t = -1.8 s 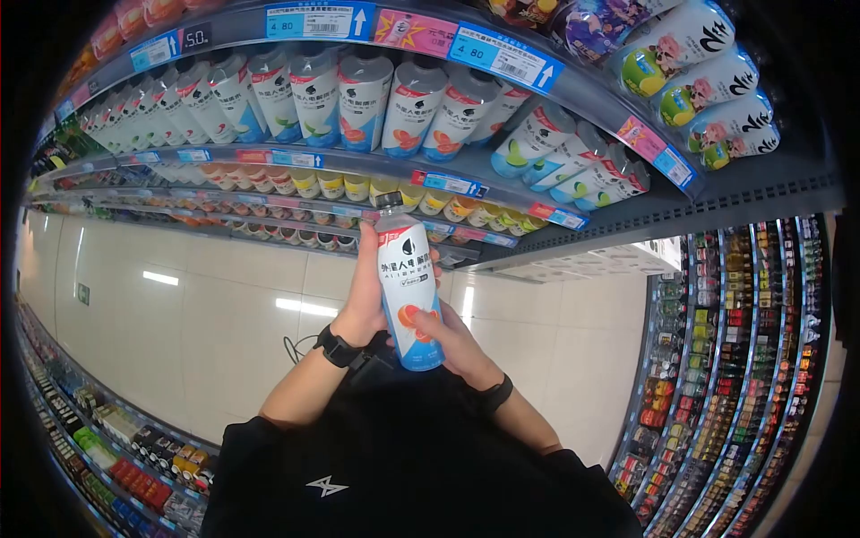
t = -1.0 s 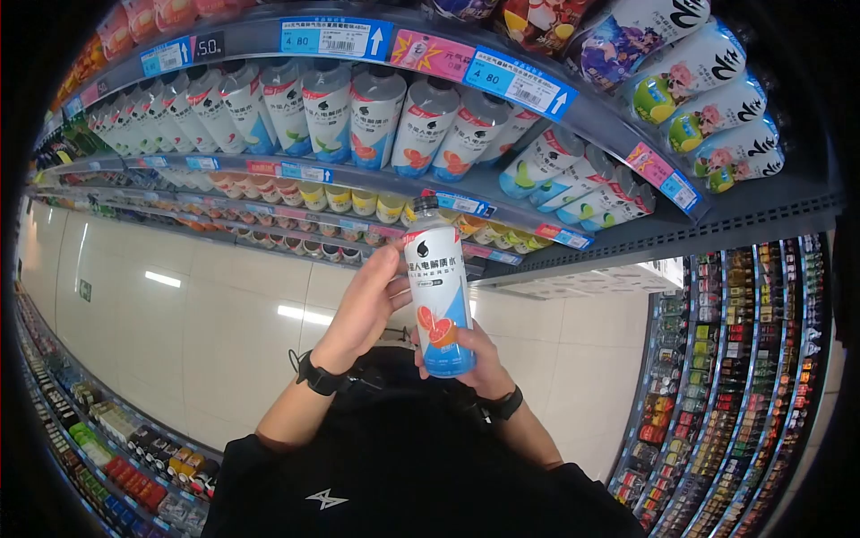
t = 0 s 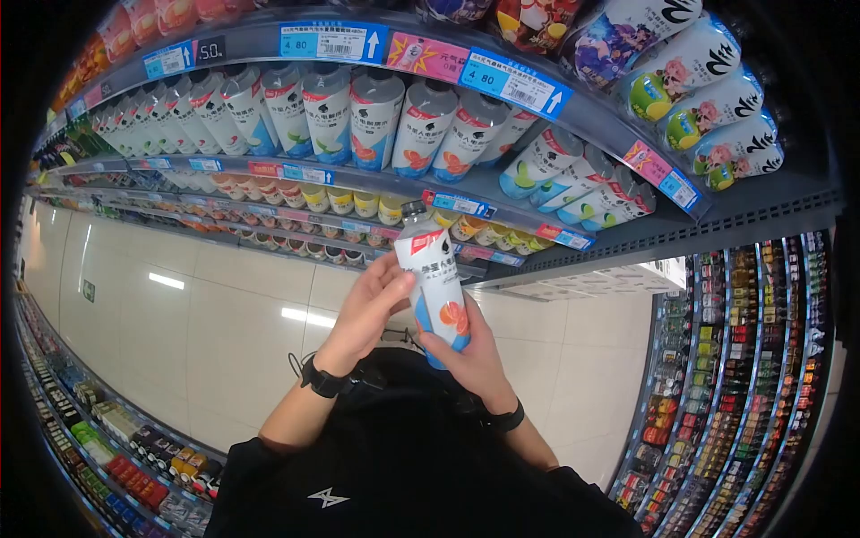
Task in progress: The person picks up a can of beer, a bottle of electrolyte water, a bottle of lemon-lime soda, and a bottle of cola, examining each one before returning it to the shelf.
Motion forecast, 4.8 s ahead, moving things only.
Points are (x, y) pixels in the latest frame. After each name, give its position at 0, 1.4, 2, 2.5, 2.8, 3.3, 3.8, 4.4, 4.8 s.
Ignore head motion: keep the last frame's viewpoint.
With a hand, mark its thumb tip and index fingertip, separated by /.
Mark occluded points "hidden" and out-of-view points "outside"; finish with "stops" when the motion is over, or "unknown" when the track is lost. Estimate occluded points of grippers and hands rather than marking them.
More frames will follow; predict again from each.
grapefruit electrolyte water bottle with white and blue label: (434, 286) (401, 296) (407, 301) (411, 301) (410, 299) (393, 283) (401, 286) (393, 303) (398, 293)
left hand: (408, 271)/(413, 251) (404, 273)/(404, 259) (403, 273)/(404, 258) (406, 270)/(413, 256) (407, 269)/(408, 253) (395, 263)/(399, 249) (397, 280)/(396, 251) (367, 272)/(400, 256) (370, 268)/(384, 244)
right hand: (425, 337)/(445, 292) (411, 348)/(400, 318) (410, 361)/(397, 324) unknown

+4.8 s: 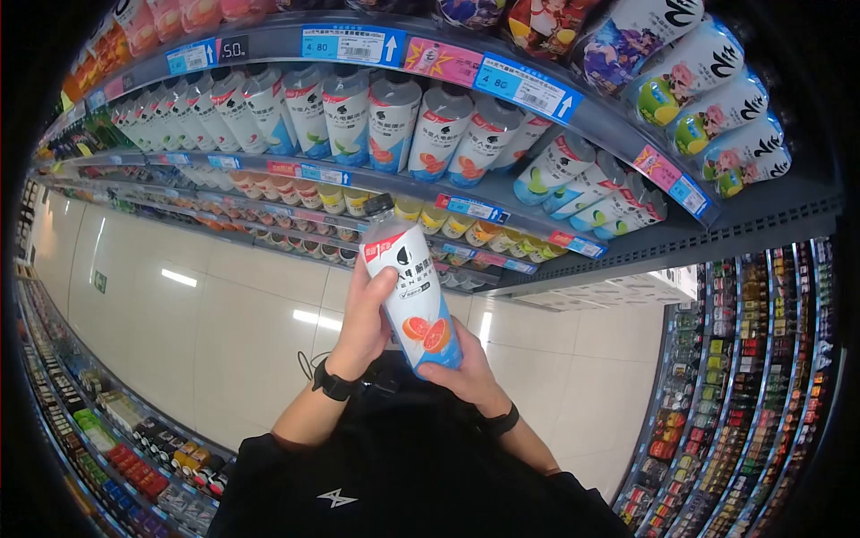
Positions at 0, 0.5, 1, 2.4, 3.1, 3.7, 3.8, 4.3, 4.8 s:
grapefruit electrolyte water bottle with white and blue label: (410, 291) (414, 297) (405, 288) (408, 296) (411, 291) (449, 304) (453, 302) (452, 305) (401, 295)
left hand: (384, 264)/(399, 243) (367, 260)/(411, 246) (390, 262)/(398, 244) (411, 281)/(415, 253) (424, 280)/(402, 245) (469, 345)/(452, 261) (464, 327)/(449, 255) (442, 290)/(438, 249) (416, 288)/(403, 262)
right hand: (418, 369)/(424, 315) (454, 346)/(420, 320) (423, 359)/(426, 310) (434, 342)/(404, 323) (405, 359)/(435, 304) (417, 350)/(430, 305) (424, 348)/(437, 300) (441, 323)/(445, 293) (415, 329)/(430, 290)

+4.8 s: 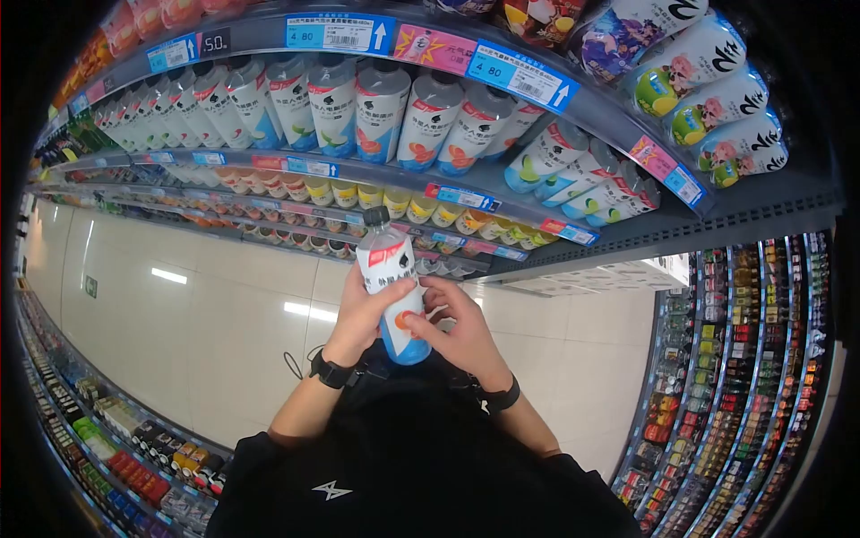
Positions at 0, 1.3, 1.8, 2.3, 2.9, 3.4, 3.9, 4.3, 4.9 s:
grapefruit electrolyte water bottle with white and blue label: (394, 289) (421, 317) (380, 276) (401, 303) (401, 269) (406, 282) (386, 293) (404, 302) (417, 271)
left hand: (409, 282)/(394, 255) (437, 354)/(428, 279) (333, 250)/(365, 234) (385, 283)/(414, 284) (342, 246)/(381, 233) (354, 240)/(368, 238) (356, 254)/(358, 250) (408, 266)/(406, 232) (444, 282)/(409, 226)
right hand: (409, 324)/(423, 283) (407, 335)/(415, 290) (411, 346)/(434, 282) (380, 323)/(395, 266) (457, 279)/(458, 253) (464, 278)/(461, 274) (427, 308)/(430, 279) (395, 343)/(395, 292) (399, 318)/(422, 263)

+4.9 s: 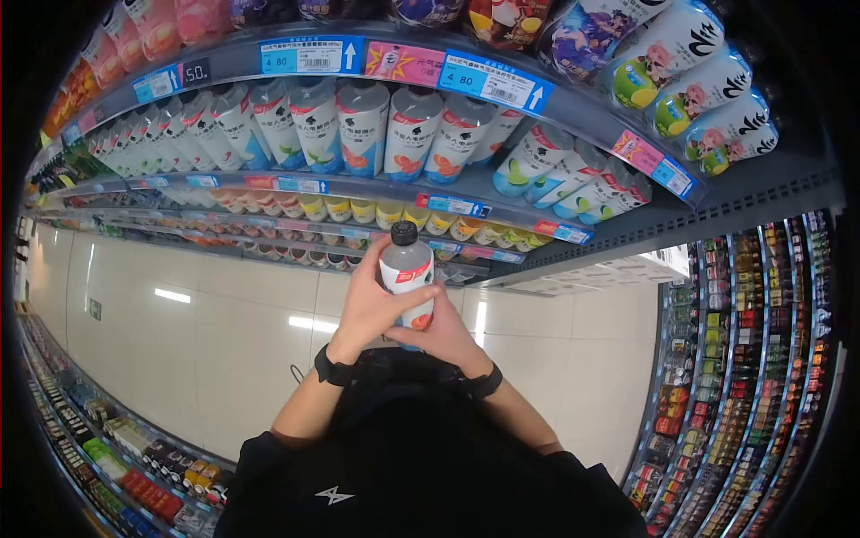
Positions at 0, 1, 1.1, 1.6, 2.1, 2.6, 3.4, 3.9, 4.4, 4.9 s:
grapefruit electrolyte water bottle with white and blue label: (408, 282) (526, 169) (521, 163) (501, 160) (495, 161) (495, 161) (495, 161) hidden hidden hidden
left hand: (434, 292)/(398, 238) (394, 287)/(387, 261) (392, 287)/(387, 265) (370, 272)/(367, 253) (372, 272)/(373, 258) (345, 338)/(348, 323) (140, 400)/(144, 387) (87, 375)/(90, 369) (70, 309)/(74, 304) (69, 248)/(73, 242)
right hand: (392, 329)/(413, 274) (488, 181)/(522, 168) (484, 174)/(518, 163) (471, 170)/(522, 160) (472, 193)/(511, 174) (368, 372)/(380, 345) (160, 370)/(166, 359) (92, 267)/(95, 260) (78, 172)/(78, 152) (84, 152)/(91, 135)

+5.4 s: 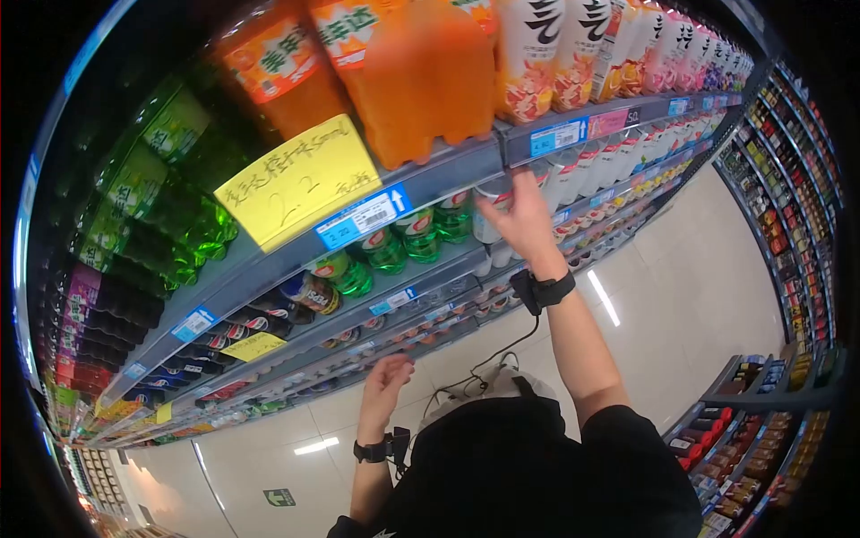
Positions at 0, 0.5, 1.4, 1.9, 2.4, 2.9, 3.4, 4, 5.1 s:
lime electrolyte water bottle with white label: (490, 211) (498, 241) (505, 299) (492, 313) (509, 310) (510, 308) (524, 310) (517, 301) hidden
left hand: (407, 368)/(406, 358) (506, 309)/(472, 278) (509, 270)/(505, 263) (465, 263)/(507, 259) (493, 269)/(498, 268) (496, 274)/(495, 263) (513, 290)/(500, 268) (530, 293)/(518, 265) unknown
right hand: (483, 197)/(509, 155) (512, 251)/(518, 215) (535, 332)/(530, 295) (523, 352)/(505, 320) (533, 338)/(517, 316) (537, 340)/(520, 312) (540, 332)/(527, 300) (537, 333)/(529, 299) unknown

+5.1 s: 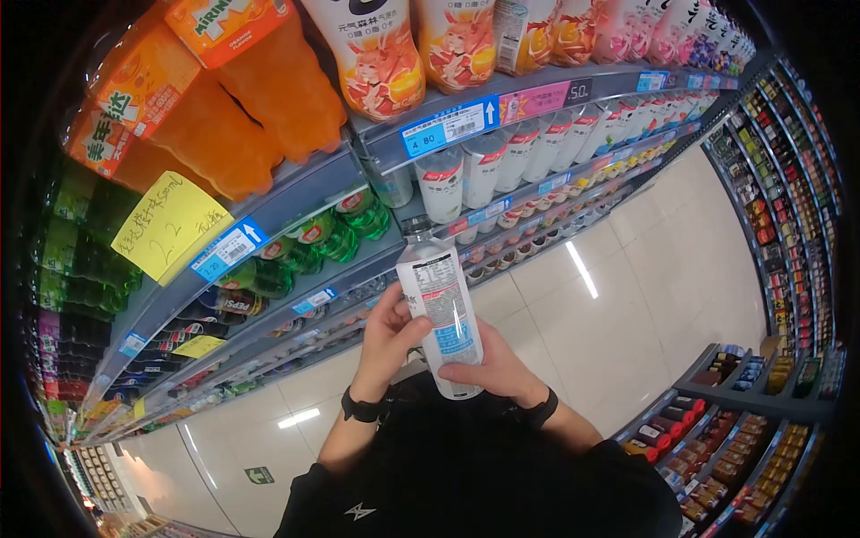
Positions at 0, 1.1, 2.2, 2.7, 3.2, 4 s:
lime electrolyte water bottle with white label: hidden (429, 306) (425, 310) (425, 285) (407, 210) (406, 207)

